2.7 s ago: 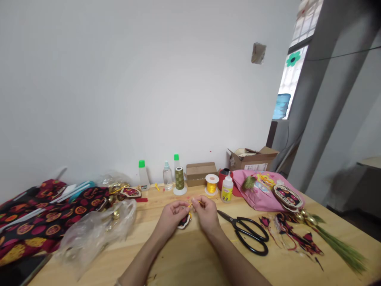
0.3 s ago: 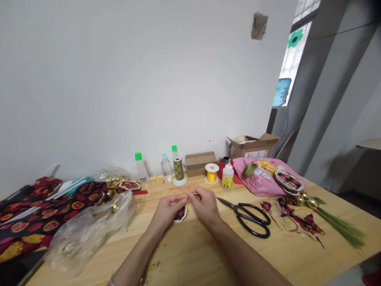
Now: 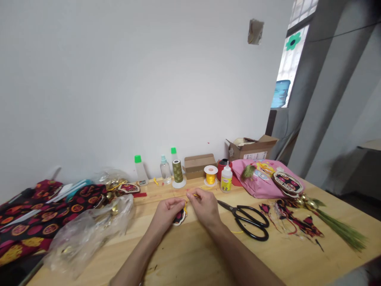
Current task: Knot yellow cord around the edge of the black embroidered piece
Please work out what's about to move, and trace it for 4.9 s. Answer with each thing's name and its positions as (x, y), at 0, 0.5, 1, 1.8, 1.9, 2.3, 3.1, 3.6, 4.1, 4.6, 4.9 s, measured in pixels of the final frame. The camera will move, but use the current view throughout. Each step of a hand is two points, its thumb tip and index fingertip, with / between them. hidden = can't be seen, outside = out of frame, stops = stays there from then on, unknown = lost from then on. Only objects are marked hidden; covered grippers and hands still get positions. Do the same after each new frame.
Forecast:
black embroidered piece with white edge: (179, 217) (181, 216) (179, 218) (175, 216) (175, 215) (178, 212) (177, 201) (175, 204) (178, 207) (177, 209) (180, 214)
yellow cord: (186, 204) (187, 204) (187, 203) (176, 202) (175, 202) (177, 201) (188, 209) (185, 207) (189, 202) (185, 210) (187, 208)
left hand: (186, 202)/(188, 203) (187, 202)/(189, 201) (187, 202)/(189, 201) (172, 196)/(171, 200) (172, 197)/(171, 198) (174, 197)/(176, 196) (187, 206)/(190, 209) (182, 203)/(185, 209) (188, 207)/(188, 211) stops
right hand: (190, 194)/(188, 197) (192, 190)/(191, 194) (194, 190)/(193, 195) (181, 210)/(177, 199) (181, 212)/(177, 197) (182, 210)/(181, 196) (199, 203)/(191, 195) (190, 205)/(192, 207) (199, 190)/(197, 194) (183, 203)/(184, 208) (188, 201)/(194, 210)

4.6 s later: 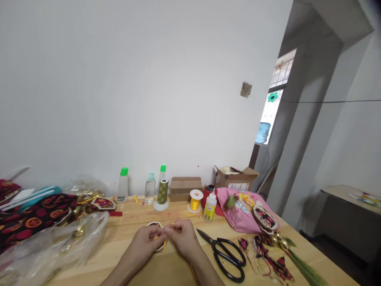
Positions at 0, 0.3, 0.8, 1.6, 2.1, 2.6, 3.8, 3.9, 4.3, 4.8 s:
black embroidered piece with white edge: (157, 236) (159, 243) (157, 244) (154, 245) (157, 244) (156, 241) (160, 244) (161, 244) (158, 239) (159, 240)
left hand: (169, 235)/(166, 242) (170, 234)/(169, 241) (168, 236)/(166, 244) (164, 233)/(160, 246) (165, 231)/(162, 243) (164, 231)/(162, 238) (171, 237)/(168, 232) (171, 237)/(168, 233) (168, 235)/(165, 244) unknown
right hand: (165, 229)/(165, 235) (170, 228)/(174, 239) (171, 226)/(174, 240) (160, 240)/(156, 231) (165, 237)/(161, 237) (166, 235)/(163, 236) (170, 232)/(167, 234) stops

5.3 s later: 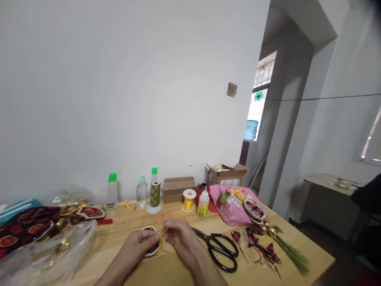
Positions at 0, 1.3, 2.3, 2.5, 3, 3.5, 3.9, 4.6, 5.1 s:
yellow cord: (161, 238) (161, 240) (159, 237) (161, 234) (164, 233) (161, 237) (162, 233) stops
left hand: (161, 234)/(156, 248) (160, 239)/(160, 245) (163, 235)/(156, 249) (162, 234)/(157, 247) (162, 235)/(163, 239) (161, 236)/(160, 246) (161, 232)/(160, 243) (162, 233)/(164, 237) (162, 235)/(161, 244)
right hand: (167, 225)/(167, 227) (168, 235)/(166, 238) (163, 232)/(161, 241) (166, 229)/(162, 233) (171, 221)/(175, 226) (166, 220)/(170, 229) (172, 216)/(176, 226) (170, 218)/(174, 227) (174, 216)/(178, 223)

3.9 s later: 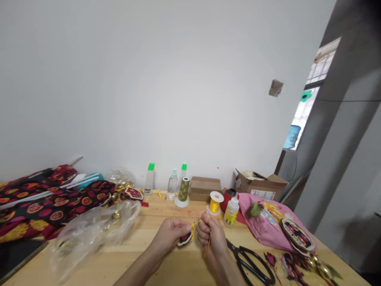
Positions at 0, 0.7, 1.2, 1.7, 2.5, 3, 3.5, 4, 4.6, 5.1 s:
black embroidered piece with white edge: (185, 237) (187, 236) (186, 241) (183, 249) (182, 249) (184, 247) (185, 245) (186, 245) (186, 247) (185, 238)
yellow cord: (194, 227) (194, 224) (196, 227) (196, 230) (196, 230) (196, 230) (196, 230) (197, 228) (197, 233) (193, 217)
left hand: (193, 226)/(191, 237) (193, 227)/(195, 231) (194, 230)/(192, 237) (197, 235)/(193, 234) (197, 234)/(195, 240) (196, 232)/(196, 234) (196, 232)/(196, 236) (196, 230)/(196, 236) (197, 233)/(194, 246) (186, 223)/(188, 227)
right hand: (204, 213)/(207, 224) (202, 215)/(205, 225) (205, 213)/(208, 222) (202, 215)/(205, 223) (205, 213)/(207, 222) (204, 215)/(207, 222) (203, 216)/(206, 222) (207, 215)/(210, 221) (204, 217)/(207, 222) (208, 213)/(206, 212)

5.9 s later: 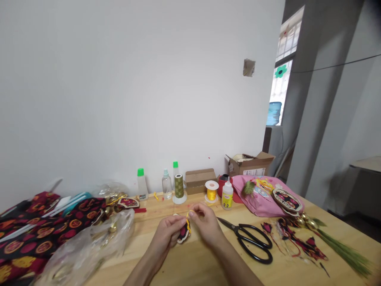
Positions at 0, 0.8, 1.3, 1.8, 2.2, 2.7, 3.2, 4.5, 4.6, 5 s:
left hand: (186, 217)/(188, 225) (192, 223)/(193, 224) (192, 224)/(192, 229) (187, 221)/(188, 229) (187, 220)/(187, 228) (185, 217)/(185, 230) (185, 218)/(187, 224) (187, 221)/(187, 210) (188, 221)/(187, 211) (189, 224)/(189, 224)
right hand: (191, 212)/(190, 215) (199, 212)/(202, 215) (197, 214)/(201, 218) (194, 216)/(189, 216) (193, 217)/(187, 214) (183, 224)/(180, 214) (188, 221)/(184, 222) (187, 219)/(185, 222) (188, 217)/(187, 220) (201, 202)/(203, 205)

